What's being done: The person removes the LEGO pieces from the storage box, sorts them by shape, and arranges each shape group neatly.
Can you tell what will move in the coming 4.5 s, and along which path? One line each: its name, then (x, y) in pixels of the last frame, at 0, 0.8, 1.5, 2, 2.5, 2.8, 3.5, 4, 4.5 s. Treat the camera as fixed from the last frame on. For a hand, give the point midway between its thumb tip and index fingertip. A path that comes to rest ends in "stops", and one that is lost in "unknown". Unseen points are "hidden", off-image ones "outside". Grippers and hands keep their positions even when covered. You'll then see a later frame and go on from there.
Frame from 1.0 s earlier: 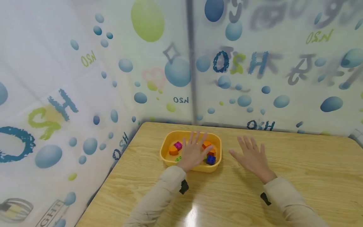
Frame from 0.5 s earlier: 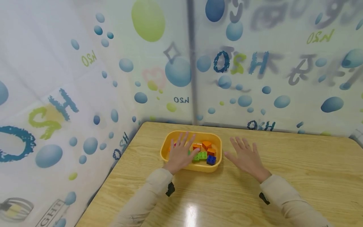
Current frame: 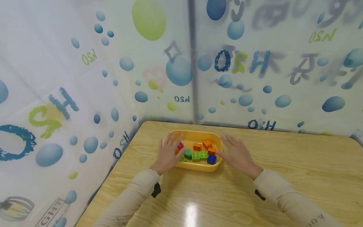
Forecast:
left hand: (182, 142) (165, 139) stops
right hand: (216, 145) (201, 144) (197, 139) (193, 143) (192, 145) (192, 145) (192, 147) stops

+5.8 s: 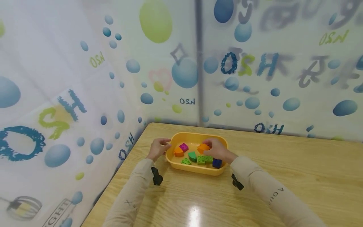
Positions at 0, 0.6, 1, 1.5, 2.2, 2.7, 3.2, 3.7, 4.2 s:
orange curved LEGO brick: (203, 148) (194, 157) (184, 170) (177, 182) (175, 182) (174, 181) (171, 180) (169, 178) (168, 178)
right hand: (200, 148) (190, 156) (181, 170) (174, 182) (172, 182) (172, 182) (169, 181) (167, 180) (165, 180)

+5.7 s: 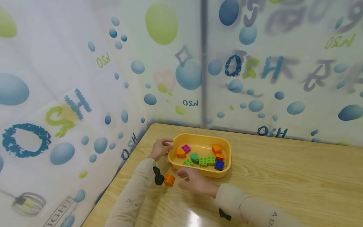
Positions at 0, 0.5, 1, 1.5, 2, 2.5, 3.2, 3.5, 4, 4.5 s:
right hand: (174, 179) (184, 162) (189, 155) (189, 156) (190, 157) (190, 157) (190, 155) (191, 155) stops

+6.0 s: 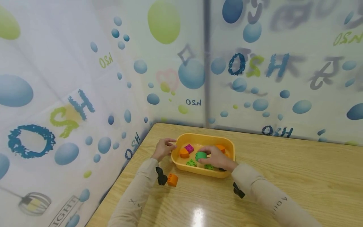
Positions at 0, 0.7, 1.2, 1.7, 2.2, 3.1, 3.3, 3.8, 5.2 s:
green curved LEGO brick: (201, 156) (191, 176) (188, 186) stops
right hand: (195, 157) (185, 176) (182, 186) (183, 185) (183, 186) (183, 185) (183, 185) (184, 185) (187, 182)

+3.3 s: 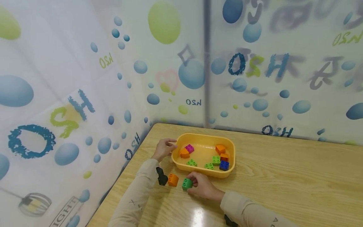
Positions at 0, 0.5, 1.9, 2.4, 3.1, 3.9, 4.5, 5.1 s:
right hand: (184, 185) (184, 185) (188, 182) (185, 169) (183, 147) (180, 150) (181, 152) (185, 154)

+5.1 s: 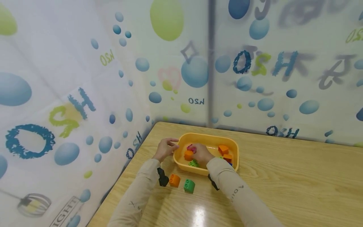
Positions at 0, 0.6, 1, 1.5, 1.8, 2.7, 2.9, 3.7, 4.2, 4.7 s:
orange curved LEGO brick: (189, 155) (191, 154) (192, 154) (192, 153) (192, 154) (198, 152) (201, 155) (206, 189) (208, 192) (208, 192)
right hand: (187, 154) (190, 153) (189, 154) (188, 154) (189, 155) (194, 152) (197, 155) (202, 188) (202, 192) (202, 192)

